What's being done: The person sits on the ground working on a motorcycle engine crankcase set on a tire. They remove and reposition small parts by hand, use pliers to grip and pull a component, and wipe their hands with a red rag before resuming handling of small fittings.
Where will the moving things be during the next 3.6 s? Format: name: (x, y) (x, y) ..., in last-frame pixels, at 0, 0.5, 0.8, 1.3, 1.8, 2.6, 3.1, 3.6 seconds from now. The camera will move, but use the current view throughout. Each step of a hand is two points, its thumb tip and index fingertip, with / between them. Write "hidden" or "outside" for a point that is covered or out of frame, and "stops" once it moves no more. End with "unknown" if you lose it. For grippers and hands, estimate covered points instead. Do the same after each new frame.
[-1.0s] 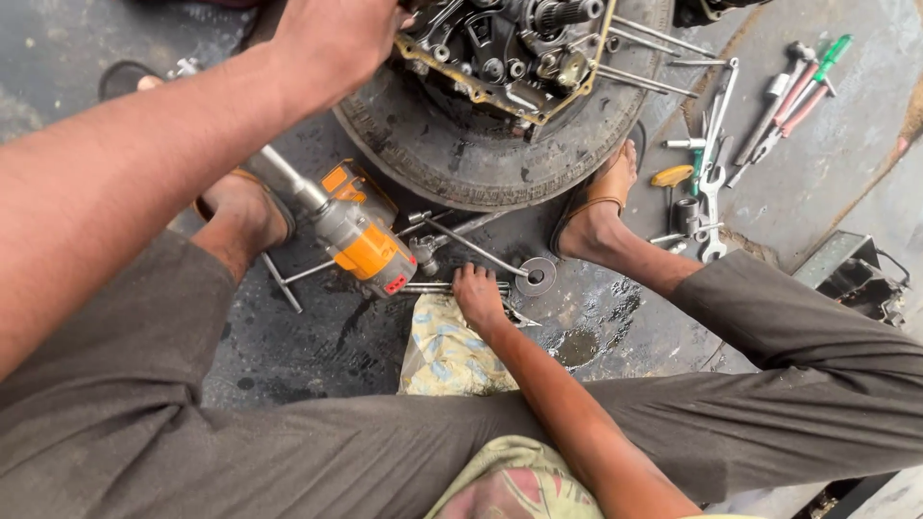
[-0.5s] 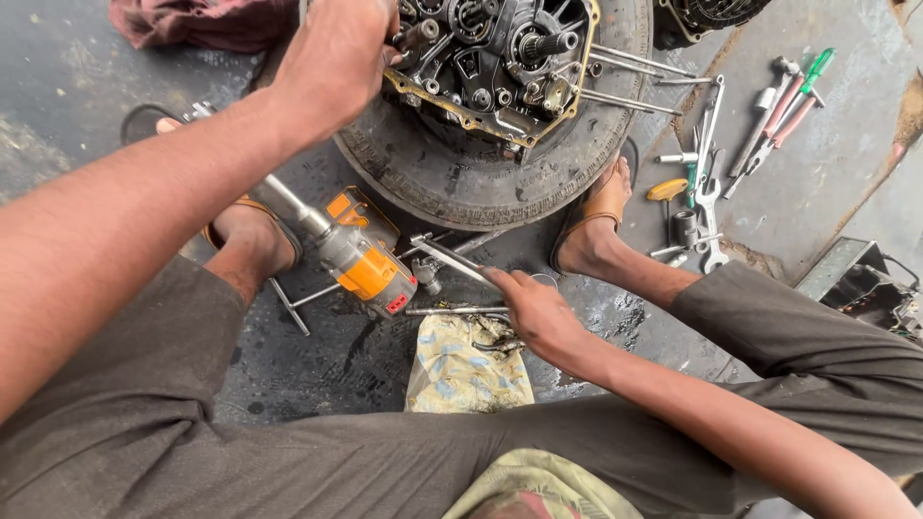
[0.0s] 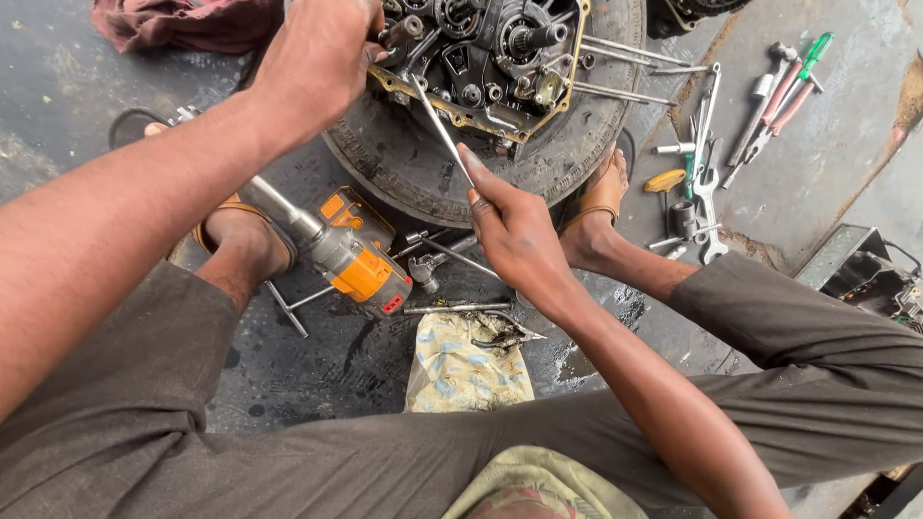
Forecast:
green-handled screwdriver: (456, 153) (436, 139) (426, 130) (420, 131) (446, 223) (458, 303) stops
left hand: (383, 49)/(374, 37) (385, 51)/(375, 45) (378, 50)/(372, 39) (375, 50)/(370, 42) (385, 59)/(374, 38) (398, 68)/(389, 34) (412, 65)/(411, 16) (444, 82)/(438, 17)
right hand: (472, 201)/(461, 145) (443, 171)/(435, 118) (432, 167)/(430, 118) (426, 166)/(425, 118) (454, 242)/(451, 241) (426, 86)/(418, 25) (440, 71)/(422, 24) (471, 65)/(470, 47)

